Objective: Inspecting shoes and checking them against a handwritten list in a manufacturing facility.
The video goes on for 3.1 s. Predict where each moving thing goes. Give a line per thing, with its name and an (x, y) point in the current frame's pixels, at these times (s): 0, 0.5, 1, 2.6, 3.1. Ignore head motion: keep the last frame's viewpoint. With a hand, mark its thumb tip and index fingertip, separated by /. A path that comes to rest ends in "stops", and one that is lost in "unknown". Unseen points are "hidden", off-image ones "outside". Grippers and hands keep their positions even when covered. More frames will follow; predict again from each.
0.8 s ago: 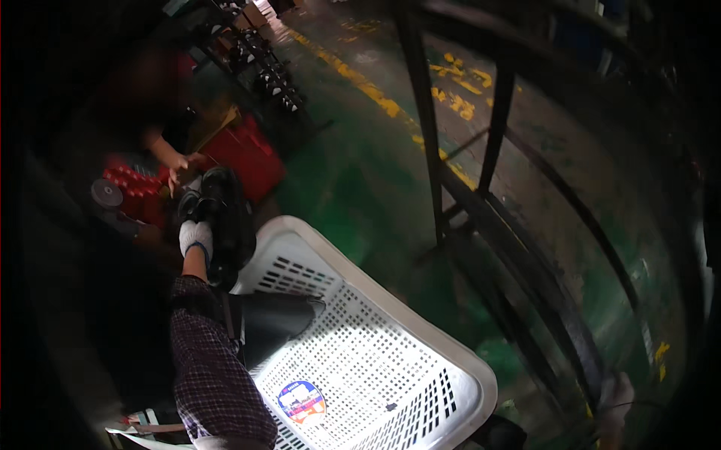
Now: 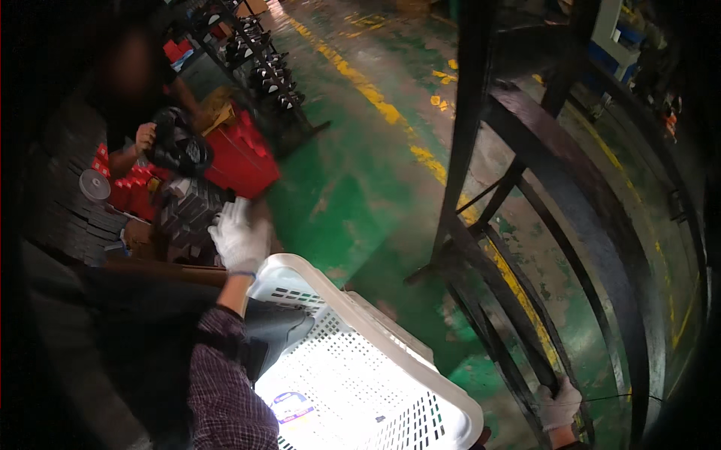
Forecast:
left hand: (258, 221)/(242, 197) (401, 429)/(393, 406) outside outside outside
right hand: (546, 390)/(556, 379) (528, 409)/(553, 391) outside outside outside

